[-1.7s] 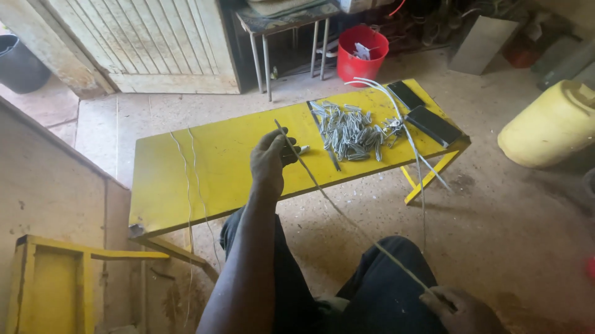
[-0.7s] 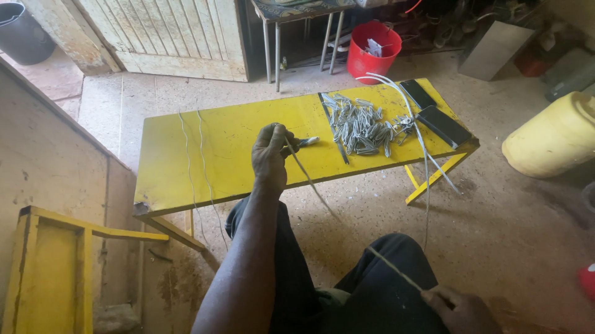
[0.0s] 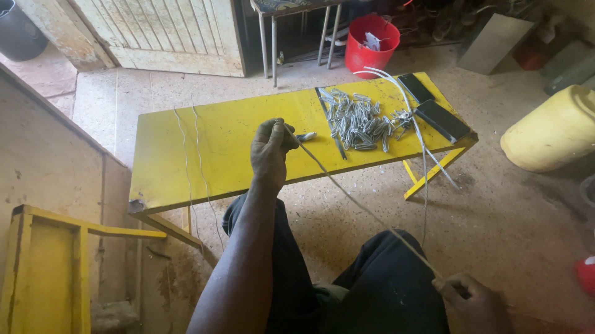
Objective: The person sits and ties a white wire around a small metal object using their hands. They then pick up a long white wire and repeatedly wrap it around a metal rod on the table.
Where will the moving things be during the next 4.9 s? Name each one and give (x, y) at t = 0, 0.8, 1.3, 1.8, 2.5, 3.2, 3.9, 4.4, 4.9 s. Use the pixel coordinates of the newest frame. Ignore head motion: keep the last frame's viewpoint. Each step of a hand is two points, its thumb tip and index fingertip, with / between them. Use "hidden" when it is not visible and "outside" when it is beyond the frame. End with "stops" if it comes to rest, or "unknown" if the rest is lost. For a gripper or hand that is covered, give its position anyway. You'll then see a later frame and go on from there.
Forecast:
twisted grey wire bundle: (363, 207) (342, 231) (341, 234) (337, 221) (360, 191) (340, 214) (363, 199) (334, 222) (346, 212)
left hand: (280, 124)/(286, 124) (276, 133)/(286, 136) (275, 134)/(281, 137) (278, 130)/(279, 116) (279, 123)/(282, 127) (252, 126)/(260, 128) (268, 125)/(277, 134) (263, 126)/(269, 124) (300, 140)/(308, 137)
right hand: (437, 282)/(442, 292) (432, 307)/(442, 324) (423, 302)/(434, 321) (419, 294)/(430, 311) (427, 272)/(442, 284) (424, 294)/(434, 300) (436, 270)/(431, 296) (419, 288)/(426, 300) (420, 270)/(426, 303)

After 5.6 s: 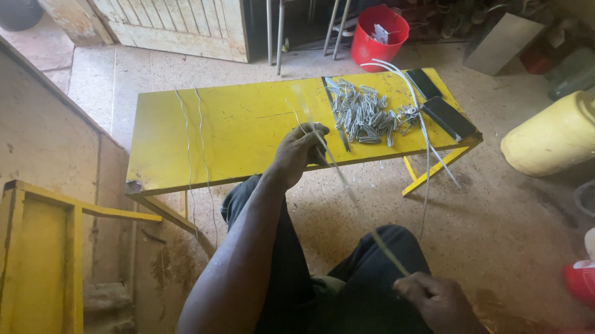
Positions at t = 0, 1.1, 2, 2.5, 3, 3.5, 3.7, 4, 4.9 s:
twisted grey wire bundle: (350, 193) (336, 163) (336, 140) (408, 165) (373, 139) (357, 142) (343, 147) (344, 151) (356, 196)
thin wavy wire strand: hidden (305, 150) (287, 133) (317, 151) (310, 126) (211, 108) (197, 151) (198, 151) (199, 155)
left hand: (320, 130)/(327, 133) (290, 135)/(296, 129) (320, 138)/(327, 131) (285, 115)/(303, 106) (314, 131)/(335, 129) (214, 139)/(221, 122) (192, 170)/(189, 160) (198, 164)/(197, 156) (277, 106)/(278, 97)
right hand: (400, 284)/(396, 295) (423, 255)/(424, 257) (402, 247)/(398, 249) (412, 247)/(402, 250) (392, 260)/(392, 258) (383, 270)/(381, 264) (375, 267)/(374, 260) (378, 267)/(373, 259) (425, 288)/(425, 292)

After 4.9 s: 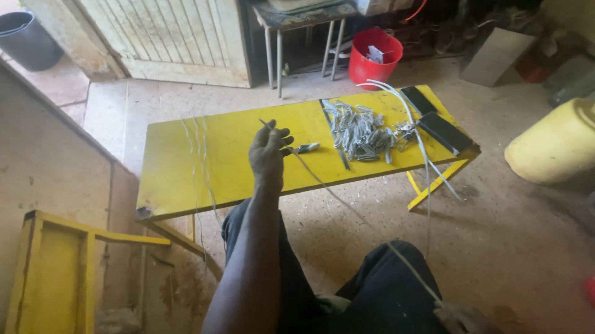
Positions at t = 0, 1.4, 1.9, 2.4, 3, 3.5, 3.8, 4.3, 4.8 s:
twisted grey wire bundle: (355, 212) (345, 226) (342, 236) (339, 235) (362, 218) (338, 193) (345, 222) (338, 186) (341, 191)
left hand: (274, 130)/(275, 121) (274, 135)/(278, 133) (262, 132)/(269, 128) (261, 134)/(269, 128) (270, 135)/(274, 135) (255, 133)/(262, 127) (284, 142)/(291, 135) (296, 153)/(301, 143) (310, 155)/(318, 152)
right hand: (433, 304)/(434, 307) (434, 303)/(442, 322) unknown

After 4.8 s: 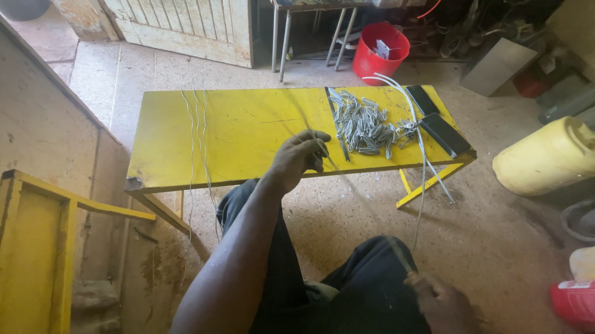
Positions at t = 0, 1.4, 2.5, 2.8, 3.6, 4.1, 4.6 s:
twisted grey wire bundle: (346, 182) (329, 143) (342, 184) (374, 149) (347, 150) (339, 182) (340, 222)
thin wavy wire strand: hidden (315, 158) (334, 174) (278, 114) (186, 131) (187, 130) (183, 142)
left hand: (319, 141)/(327, 140) (322, 140)/(334, 141) (325, 139)/(334, 159) (287, 119)/(303, 118) (184, 128)/(181, 123) (181, 124)/(181, 122) (268, 115)/(274, 110)
right hand: (411, 273)/(406, 286) (387, 253)/(382, 260) (380, 255)/(371, 255) (399, 250)/(394, 248) (397, 271)/(392, 270) (397, 277)/(394, 275) (407, 304)/(404, 310)

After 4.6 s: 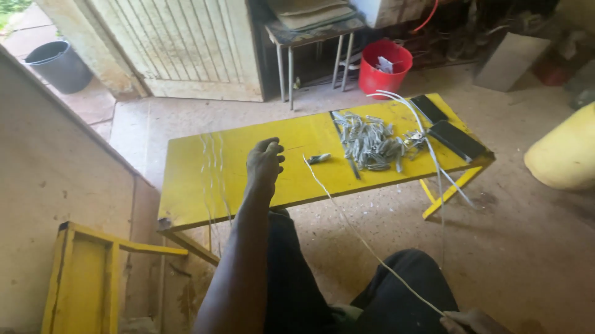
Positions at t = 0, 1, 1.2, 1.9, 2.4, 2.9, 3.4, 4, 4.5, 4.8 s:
twisted grey wire bundle: (361, 239) (389, 210) (374, 217) (368, 239) (369, 236) (359, 252) (352, 263) (383, 217) (384, 203) (354, 232)
left hand: (273, 146)/(280, 140) (284, 150)/(286, 147) (272, 149)/(283, 148) (280, 150)/(288, 148) (284, 152)/(285, 147) (282, 152)/(287, 153) (284, 152)/(289, 154) (282, 147)/(292, 144) (280, 147)/(287, 143) (274, 147)/(284, 146)
right hand: (443, 321)/(441, 328) (475, 307)/(474, 313) (468, 313)/(473, 317) (462, 314)/outside (463, 313)/(465, 320) (472, 326)/outside outside (473, 298)/(484, 308) (473, 297)/(470, 309) (467, 304)/(485, 333)

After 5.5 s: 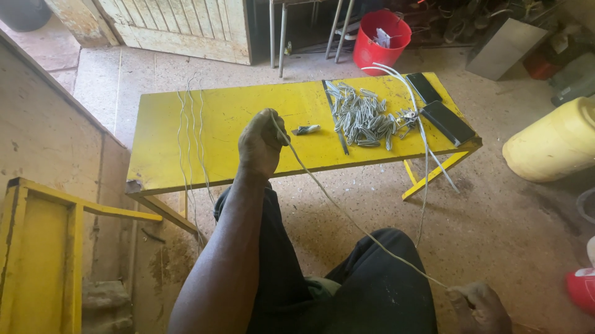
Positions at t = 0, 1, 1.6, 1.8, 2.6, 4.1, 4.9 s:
twisted grey wire bundle: (344, 213) (352, 198) (324, 226) (327, 217) (320, 224) (334, 173) (315, 171)
left hand: (269, 113)/(278, 118) (257, 112)/(270, 118) (255, 112)/(263, 117) (252, 113)/(262, 104) (286, 128)/(294, 125) (294, 129)/(305, 119) (279, 113)/(306, 115)
right hand: (448, 287)/(452, 309) (424, 275)/(420, 298) (421, 298)/(422, 307) (427, 289)/(430, 303) (402, 296)/(408, 317) (412, 268)/(409, 260) (404, 270)/(398, 262)

